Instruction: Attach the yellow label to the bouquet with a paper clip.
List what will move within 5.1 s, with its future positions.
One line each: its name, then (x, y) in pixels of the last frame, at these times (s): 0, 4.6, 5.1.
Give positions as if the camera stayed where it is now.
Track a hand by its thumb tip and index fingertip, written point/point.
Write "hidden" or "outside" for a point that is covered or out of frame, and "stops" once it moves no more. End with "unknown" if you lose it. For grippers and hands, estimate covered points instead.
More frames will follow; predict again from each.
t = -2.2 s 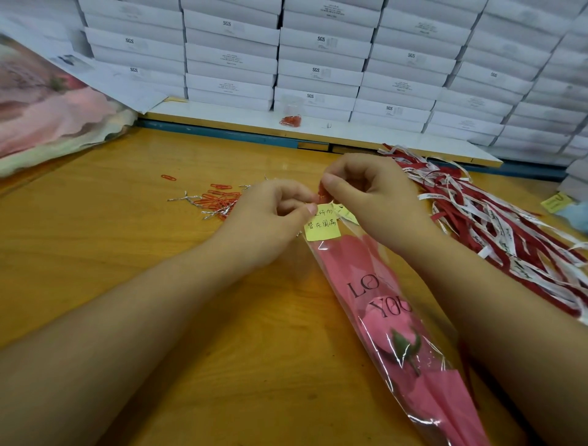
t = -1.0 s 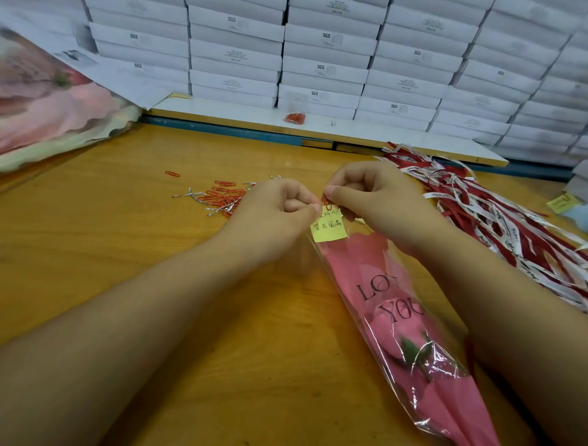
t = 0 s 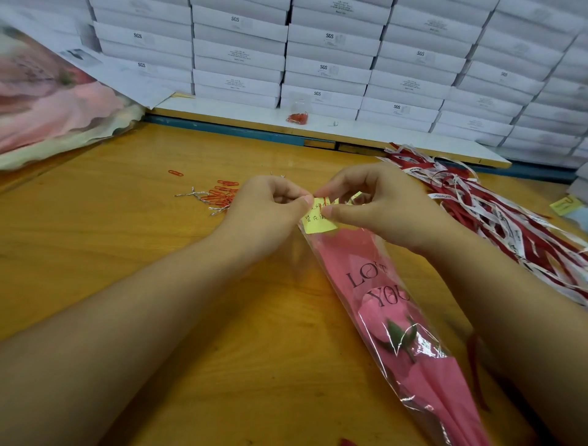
pink wrapped rose bouquet: (390, 322) outside outside
yellow paper label: (318, 217) (533, 188) (533, 188)
left hand: (311, 195)/(318, 200) (262, 207)/(271, 205) (290, 214)/(301, 205)
right hand: (317, 210)/(313, 199) (384, 184)/(387, 189) (346, 214)/(347, 208)

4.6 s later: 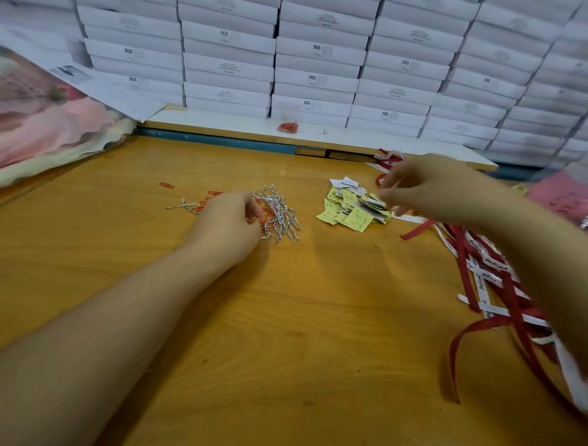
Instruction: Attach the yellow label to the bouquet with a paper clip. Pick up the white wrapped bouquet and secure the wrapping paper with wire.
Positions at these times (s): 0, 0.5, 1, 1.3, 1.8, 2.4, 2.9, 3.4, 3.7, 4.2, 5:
white wrapped rose bouquet: hidden hidden hidden hidden hidden hidden hidden hidden (322, 253) (315, 261) (332, 269)
left hand: (252, 217)/(260, 214) (279, 223)/(290, 214) unknown
right hand: (369, 191)/(373, 196) (336, 221)/(337, 215) unknown

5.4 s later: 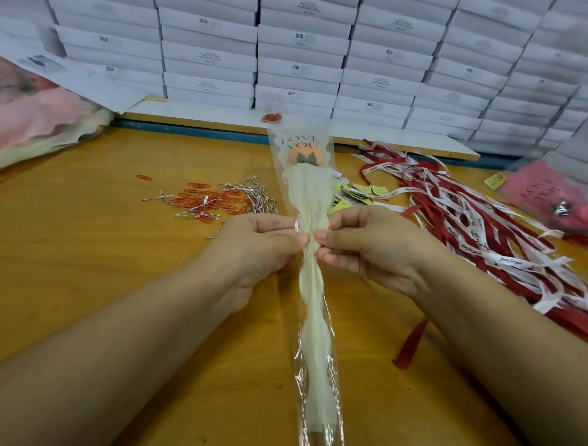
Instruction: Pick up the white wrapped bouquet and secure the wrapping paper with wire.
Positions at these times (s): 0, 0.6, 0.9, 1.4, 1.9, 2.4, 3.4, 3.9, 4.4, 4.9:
white wrapped rose bouquet: (311, 256) (302, 256) (307, 255) (306, 253) (314, 254) (327, 251) (331, 246) stops
silver wire twist tie: hidden hidden hidden hidden hidden hidden hidden hidden (252, 218) (241, 184)
left hand: (309, 238)/(314, 228) (306, 233)/(303, 234) (309, 241)/(315, 235) (309, 239)/(308, 233) (310, 241)/(320, 234) (319, 234)/(337, 232) (233, 214)/(231, 218) (233, 190)/(229, 193) (252, 205)/(246, 215) (239, 183)/(239, 187)
right hand: (311, 237)/(322, 234) (311, 235)/(308, 235) (311, 236)/(311, 234) (308, 230)/(306, 240) (309, 230)/(310, 240) (314, 226)/(317, 233) (316, 224)/(316, 229) (317, 223)/(318, 229) stops

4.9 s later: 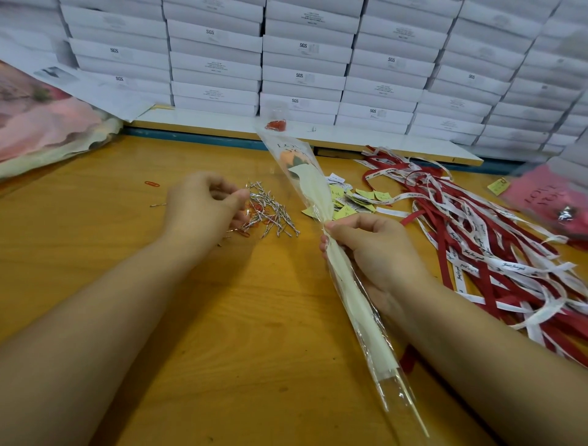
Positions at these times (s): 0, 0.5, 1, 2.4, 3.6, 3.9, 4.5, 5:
white wrapped rose bouquet: (335, 250) (325, 259) (322, 259) (334, 254) (330, 253) (332, 248) (339, 249) (335, 252)
silver wire twist tie: (248, 190) (333, 228) (317, 239) (327, 233) (323, 233) (319, 232) (325, 232) (312, 241)
left hand: (246, 189)/(246, 194) (327, 226)/(319, 214) (323, 215)/(310, 247) (321, 237)/(330, 241) (318, 226)/(325, 239) (320, 232)/(321, 246) (322, 231)/(329, 241) (320, 242)/(322, 249)
right hand: (320, 225)/(322, 233) (311, 240)/(313, 235) (309, 233)/(307, 240) (323, 235)/(317, 236) (318, 232)/(311, 245) (313, 225)/(316, 246) (324, 226)/(321, 235) (315, 227)/(319, 232)

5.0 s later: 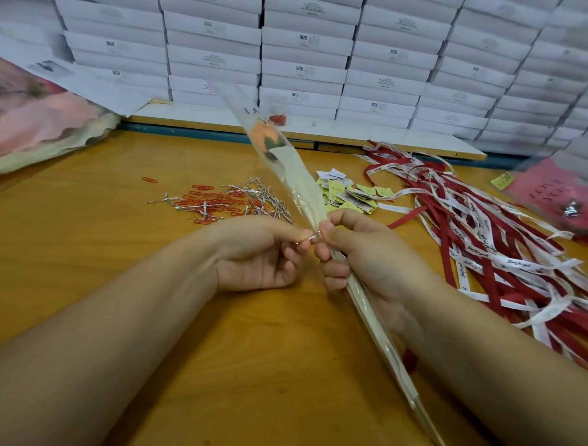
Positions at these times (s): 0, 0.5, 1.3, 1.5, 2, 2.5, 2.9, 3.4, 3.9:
silver wire twist tie: (311, 238) (326, 233) (330, 232) (326, 232) (327, 229) (331, 229) (329, 227) (312, 230) (324, 225)
left hand: (320, 239)/(322, 247) (320, 236)/(316, 229) (301, 241)/(305, 240) (317, 221)/(320, 224) (322, 222)/(326, 223) (311, 233)/(315, 230) (315, 226)/(310, 233) (313, 233)/(317, 241) (306, 228)/(318, 215)
right hand: (314, 224)/(318, 229) (325, 226)/(323, 228) (325, 229)/(323, 230) (324, 229)/(322, 231) (323, 227)/(322, 229) (326, 227)/(325, 228) (326, 225)/(326, 225) (312, 215)/(310, 219) (325, 218)/(327, 222)

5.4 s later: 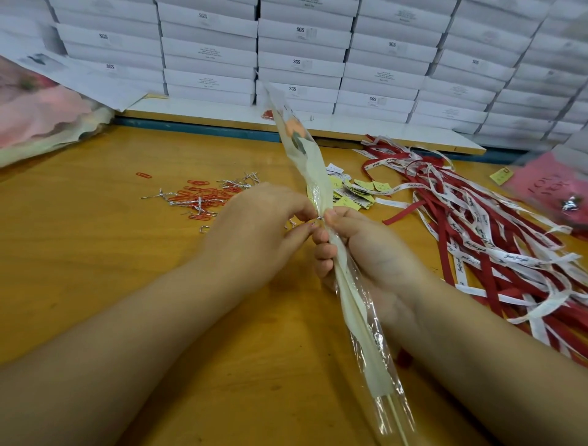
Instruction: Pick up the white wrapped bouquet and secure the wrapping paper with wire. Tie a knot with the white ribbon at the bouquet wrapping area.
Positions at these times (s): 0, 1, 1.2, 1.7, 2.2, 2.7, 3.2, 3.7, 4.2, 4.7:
white wrapped rose bouquet: (334, 239) (339, 234) (338, 235) (330, 239) (333, 235) (316, 235) (308, 250) (311, 265) (313, 267) (318, 261)
white printed ribbon: hidden hidden hidden hidden hidden hidden hidden (462, 208) (466, 220) (423, 218)
left hand: (312, 221)/(315, 216) (318, 228)/(343, 234) (319, 205)/(347, 232) (326, 223)/(340, 231) (316, 207)/(331, 214) (317, 203)/(329, 222) (319, 220)/(325, 236) (325, 243)/(326, 248) (322, 249)/(325, 255) (330, 241)/(329, 242)
right hand: (318, 210)/(317, 214) (326, 204)/(319, 205) (325, 203)/(317, 203) (319, 209)/(308, 210) (315, 205)/(317, 206) (310, 214)/(289, 234) (449, 204)/(447, 207) (460, 202)/(468, 206) (464, 216)/(471, 219) (385, 182)/(388, 186)

